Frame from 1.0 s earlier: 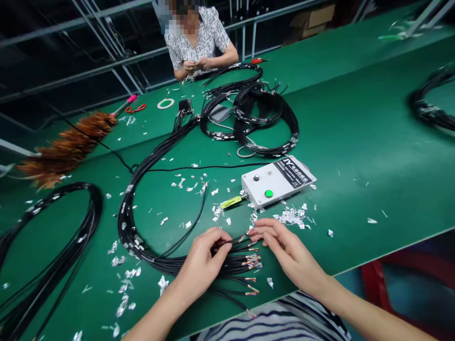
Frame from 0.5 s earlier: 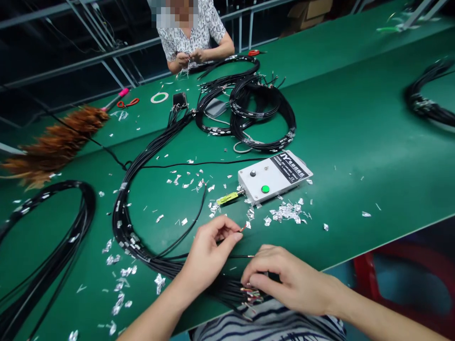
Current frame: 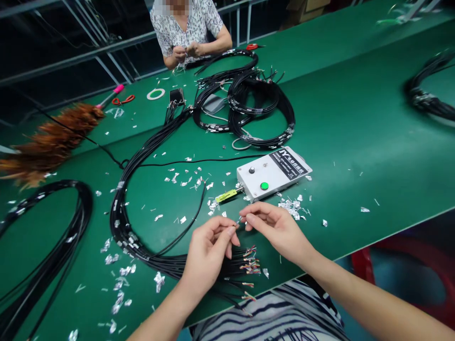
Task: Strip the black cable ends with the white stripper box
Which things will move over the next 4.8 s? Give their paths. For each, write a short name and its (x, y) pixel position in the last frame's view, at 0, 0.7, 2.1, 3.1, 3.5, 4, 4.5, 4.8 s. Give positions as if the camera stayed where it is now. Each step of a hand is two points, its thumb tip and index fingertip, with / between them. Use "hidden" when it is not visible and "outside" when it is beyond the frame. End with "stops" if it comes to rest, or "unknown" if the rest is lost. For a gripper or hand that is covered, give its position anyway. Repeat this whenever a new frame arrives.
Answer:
single black cable: (222, 231) (223, 237) (222, 237) (172, 244) stops
left hand: (238, 225)/(238, 230) (237, 229)/(238, 240) (242, 227)/(240, 230) (212, 206)/(211, 211) (213, 202)/(210, 205) (216, 199)/(213, 202) stops
right hand: (244, 217)/(239, 218) (238, 223)/(236, 224) (231, 233)/(239, 234) (233, 195)/(230, 195) (231, 190)/(234, 195) (232, 188)/(235, 195) (248, 186)/(242, 183) (279, 200)/(273, 208)

